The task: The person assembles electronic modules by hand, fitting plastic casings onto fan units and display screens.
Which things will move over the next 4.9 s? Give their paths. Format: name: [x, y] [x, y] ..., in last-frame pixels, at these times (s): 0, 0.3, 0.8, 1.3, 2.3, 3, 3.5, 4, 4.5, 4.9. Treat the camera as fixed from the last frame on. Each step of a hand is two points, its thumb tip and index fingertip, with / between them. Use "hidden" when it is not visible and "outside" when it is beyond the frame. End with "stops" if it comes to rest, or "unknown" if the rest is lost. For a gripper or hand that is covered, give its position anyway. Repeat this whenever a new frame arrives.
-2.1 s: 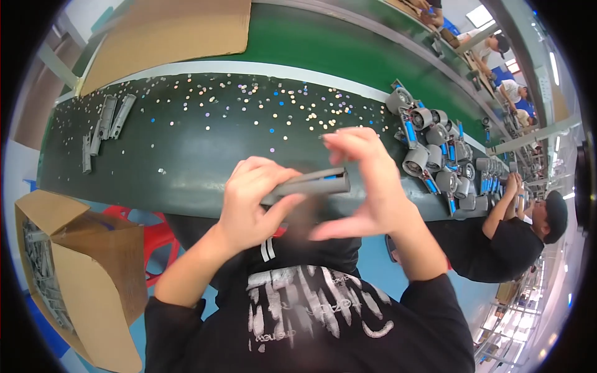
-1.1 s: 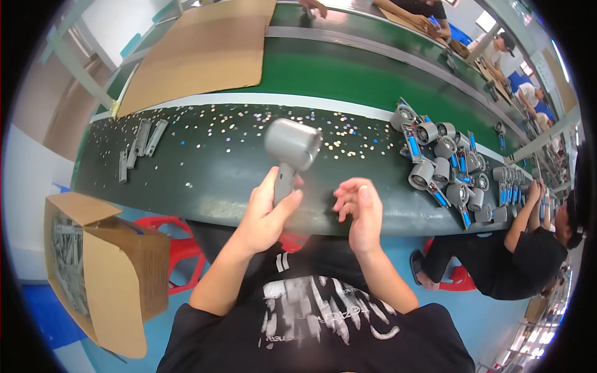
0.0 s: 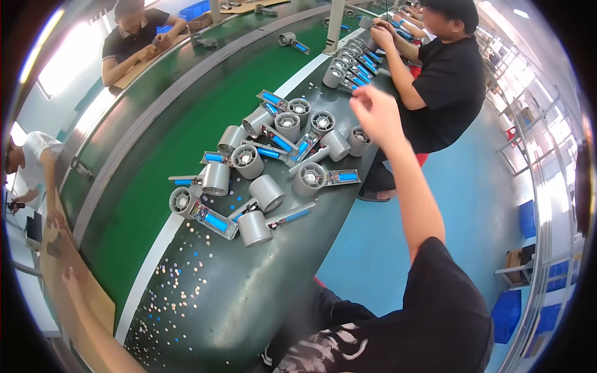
gray fan unit with blue battery: hidden hidden [266, 117] [196, 339] [203, 329] [209, 330] [207, 331] [213, 334] stops
gray plastic handle cover: outside outside [143, 371] [210, 356] [237, 319] [236, 318] [227, 317] [237, 309] [244, 322] [250, 318]
left hand: [56, 274]/[55, 273] [134, 349]/[122, 344] outside outside/[187, 371] [214, 343]/[198, 331] [216, 345]/[208, 326] [218, 347]/[199, 329] [223, 341]/[205, 326] [218, 333]/[208, 325] [218, 334]/[209, 326]
right hand: [348, 106]/[351, 97] [348, 84]/[349, 78] [287, 133]/[276, 113] [236, 349]/[186, 327] [246, 321]/[220, 308] [244, 325]/[222, 310] [246, 310]/[215, 300] [244, 315]/[223, 305] [238, 321]/[226, 314] [240, 317]/[235, 309]

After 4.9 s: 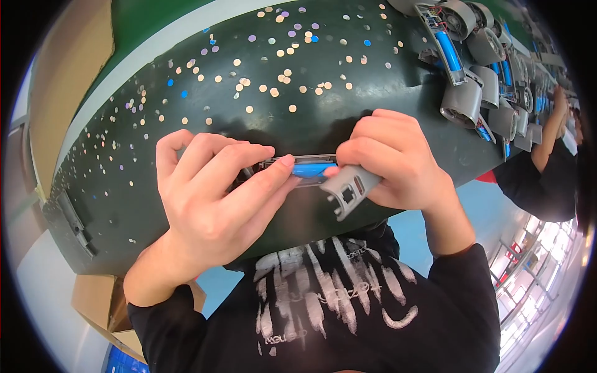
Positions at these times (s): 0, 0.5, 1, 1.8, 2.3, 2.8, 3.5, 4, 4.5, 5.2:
gray fan unit with blue battery: [280, 172] [282, 171] [281, 170] [285, 168] [300, 164] [321, 165] [320, 161] [322, 166] [316, 155] [270, 177]
gray plastic handle cover: [353, 188] [387, 191] [358, 189] [360, 177] [358, 158] [362, 171] [349, 173] [354, 181] [341, 163] [357, 186]
left hand: [275, 178]/[282, 163] [275, 182]/[285, 168] [276, 178]/[286, 168] [281, 180]/[281, 168] [277, 172]/[276, 168] [279, 173]/[282, 167] [272, 172]/[286, 162] [278, 173]/[286, 167] [283, 164]/[284, 158] [235, 209]/[231, 146]
right hand: [331, 175]/[346, 161] [345, 184]/[357, 164] [345, 183]/[339, 161] [353, 176]/[341, 161] [359, 159]/[343, 149] [358, 168]/[343, 156] [354, 167]/[342, 156] [356, 163]/[346, 155] [359, 165]/[357, 150] [346, 214]/[345, 152]

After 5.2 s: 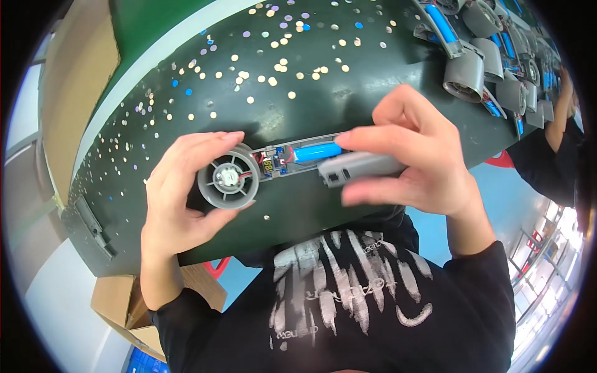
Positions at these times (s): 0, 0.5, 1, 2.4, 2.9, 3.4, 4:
gray fan unit with blue battery: [271, 163] [177, 139] [192, 142] [196, 124] [183, 113] [189, 118] [187, 119]
gray plastic handle cover: [359, 168] [393, 186] [301, 162] [302, 168] [292, 162] [288, 161] [267, 171]
left hand: [242, 200]/[232, 136] [249, 197]/[231, 147] [253, 198]/[233, 147] [253, 198]/[231, 149] [253, 198]/[231, 149] [250, 196]/[231, 148] [248, 198]/[237, 153]
right hand: [351, 199]/[343, 133] [401, 200]/[383, 168] [322, 176]/[289, 138] [327, 180]/[290, 145] [316, 178]/[285, 142] [293, 186]/[267, 146] [282, 192]/[269, 153]

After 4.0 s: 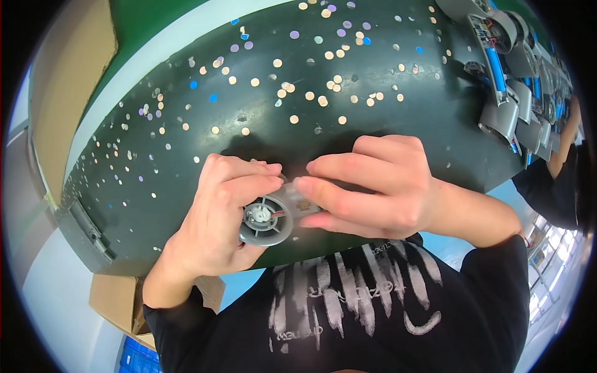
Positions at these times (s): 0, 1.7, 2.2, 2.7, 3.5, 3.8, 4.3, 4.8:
gray fan unit with blue battery: [284, 207] outside [82, 124] [63, 40] hidden hidden hidden hidden
gray plastic handle cover: [308, 198] [183, 355] hidden hidden hidden hidden hidden hidden
gray fan unit with blue battery: hidden hidden hidden hidden hidden [266, 146] [261, 169] [273, 177]
gray plastic handle cover: hidden [96, 240] [96, 240] [96, 240] [96, 240] [82, 198] [108, 195] [394, 197]
gray plastic handle cover: [84, 220] [84, 220] [84, 220] [84, 220] [84, 220] [82, 190] [124, 188] [124, 188]
left hand: [277, 216]/[278, 181] [172, 238]/[227, 171] [52, 113]/[76, 80] unknown
right hand: [318, 215]/[312, 181] [427, 366]/[442, 367] unknown

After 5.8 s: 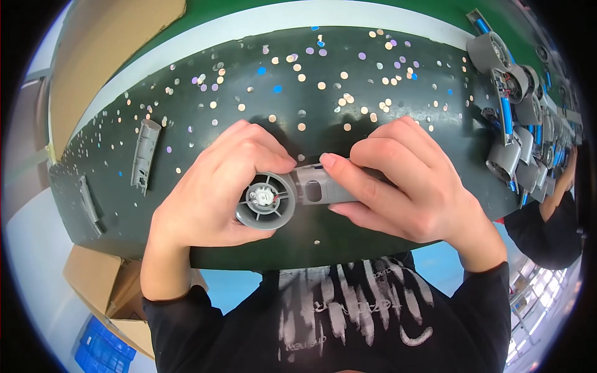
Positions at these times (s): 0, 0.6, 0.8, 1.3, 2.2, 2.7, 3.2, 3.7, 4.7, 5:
gray fan unit with blue battery: [291, 190] [290, 189] [289, 189] [289, 186] [306, 186] [265, 283] [298, 352] outside hidden hidden
gray plastic handle cover: [331, 185] [326, 186] [323, 186] [325, 193] [305, 185] [292, 237] [352, 302] [370, 132] hidden hidden
gray plastic handle cover: [145, 155] [145, 155] [145, 155] [145, 155] [145, 155] [145, 155] [145, 155] hidden hidden [265, 167]
left hand: [282, 208]/[290, 170] [285, 209]/[286, 168] [284, 210]/[285, 168] [286, 208]/[288, 168] [286, 202]/[285, 159] [319, 218]/[313, 193] [325, 259]/[322, 241] [239, 198]/[176, 84] [186, 174]/[172, 133] [252, 177]/[241, 143]
right hand: [347, 203]/[331, 162] [344, 205]/[328, 162] [344, 204]/[324, 162] [344, 206]/[326, 163] [318, 201]/[302, 162] [328, 223]/[297, 209] [350, 271]/[389, 257] [485, 171]/[417, 211] [535, 126]/[538, 118] [562, 161]/[567, 159]

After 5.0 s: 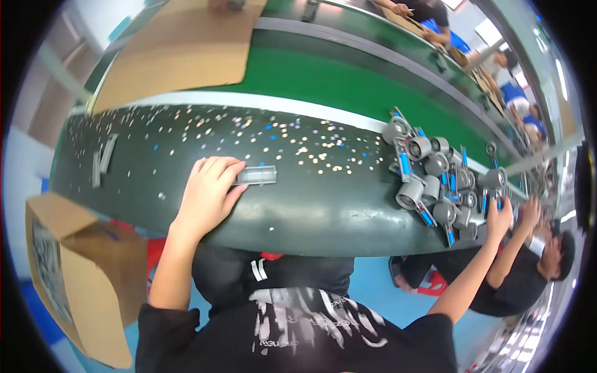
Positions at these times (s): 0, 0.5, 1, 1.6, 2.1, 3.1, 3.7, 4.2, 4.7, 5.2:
gray fan unit with blue battery: [496, 186] [289, 186] [289, 186] [275, 194] [276, 193] [275, 188] [275, 193] [267, 190] [279, 195] [283, 169]
gray plastic handle cover: [254, 175] [248, 217] [349, 207] [305, 188] [304, 188] [296, 186] [292, 184] [297, 188] [302, 193] [316, 166]
left hand: [240, 187]/[245, 160] [242, 223]/[240, 217] [267, 215]/[288, 166] [265, 204]/[282, 176] [265, 205]/[282, 177] [273, 187]/[282, 168] [273, 162]/[279, 155] [282, 200]/[294, 186] [285, 209]/[285, 188] [268, 203]/[273, 140]
right hand: [493, 200]/[499, 197] [300, 212]/[305, 180] [333, 228]/[342, 192] [304, 209]/[301, 178] [303, 212]/[300, 179] [295, 209]/[294, 177] [284, 202]/[294, 184] [286, 199]/[290, 185] [305, 211]/[325, 194] [341, 143]/[336, 171]

